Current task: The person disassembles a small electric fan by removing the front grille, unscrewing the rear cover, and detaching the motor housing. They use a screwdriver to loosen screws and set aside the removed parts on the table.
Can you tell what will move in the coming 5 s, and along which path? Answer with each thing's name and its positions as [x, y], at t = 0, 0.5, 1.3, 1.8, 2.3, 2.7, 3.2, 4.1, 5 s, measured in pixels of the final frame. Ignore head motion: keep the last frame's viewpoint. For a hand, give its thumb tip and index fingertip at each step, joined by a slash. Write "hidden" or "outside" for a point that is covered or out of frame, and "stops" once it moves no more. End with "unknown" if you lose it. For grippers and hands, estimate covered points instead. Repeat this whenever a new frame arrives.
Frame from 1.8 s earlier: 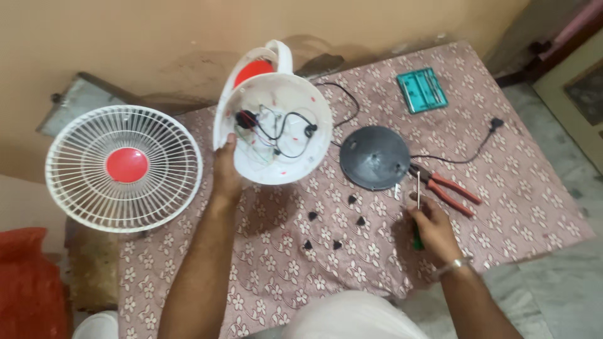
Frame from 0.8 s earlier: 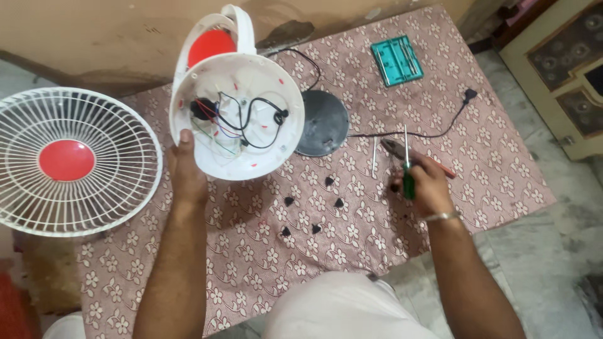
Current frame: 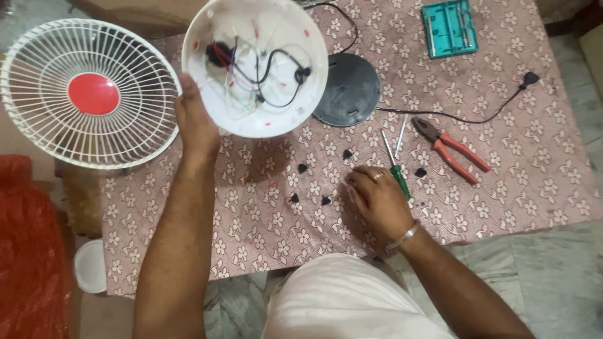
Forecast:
white fan body with red blades: [254, 64] [265, 50] [260, 49] [259, 56] [267, 59] [264, 65] [262, 62] [266, 63] [266, 72]
left hand: [181, 75]/[219, 74] [191, 39]/[226, 44] [195, 42]/[208, 33] [186, 56]/[212, 51] [199, 62]/[223, 56] [196, 75]/[218, 60] [202, 71]/[224, 62] [232, 80]/[234, 59] [248, 88]/[253, 68]
right hand: [350, 187]/[350, 175] [237, 163]/[229, 150] [287, 123]/[285, 115] [275, 84]/[281, 74] [277, 84]/[268, 74] [280, 92]/[284, 72] [277, 93]/[283, 74] [274, 123]/[281, 92] [285, 123]/[294, 100]

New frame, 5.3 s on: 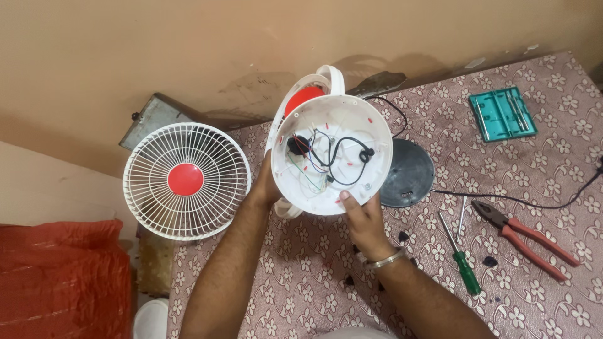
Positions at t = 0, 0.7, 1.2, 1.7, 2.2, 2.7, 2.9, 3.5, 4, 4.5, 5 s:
white fan body with red blades: [328, 149] [329, 150] [328, 143] [324, 139] stops
left hand: [300, 155]/[308, 152] [304, 160]/[311, 149] [307, 174]/[306, 148] [308, 173]/[307, 151] [311, 172]/[310, 157] [312, 174]/[310, 156] [312, 175]/[311, 156] [314, 171]/[311, 151] stops
right hand: [344, 195]/[354, 170] [346, 193]/[354, 171] [349, 186]/[370, 162] [363, 176]/[366, 175] [330, 190]/[331, 180] [332, 155]/[334, 148] [329, 156]/[329, 150] [335, 143]/[334, 135] [326, 176]/[329, 168] [323, 155]/[324, 149] [330, 158]/[321, 149]

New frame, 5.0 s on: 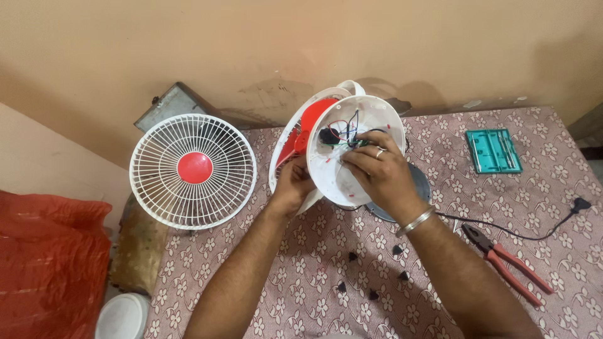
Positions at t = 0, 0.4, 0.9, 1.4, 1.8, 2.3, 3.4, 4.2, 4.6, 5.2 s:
right hand: [349, 167]/[343, 157] [348, 168]/[344, 161] [352, 167]/[346, 161] [348, 172]/[346, 163] [354, 171]/[347, 162] [355, 173]/[349, 159] [357, 179]/[350, 158] [353, 174]/[349, 158] [358, 169]/[344, 158] [362, 171]/[344, 155]

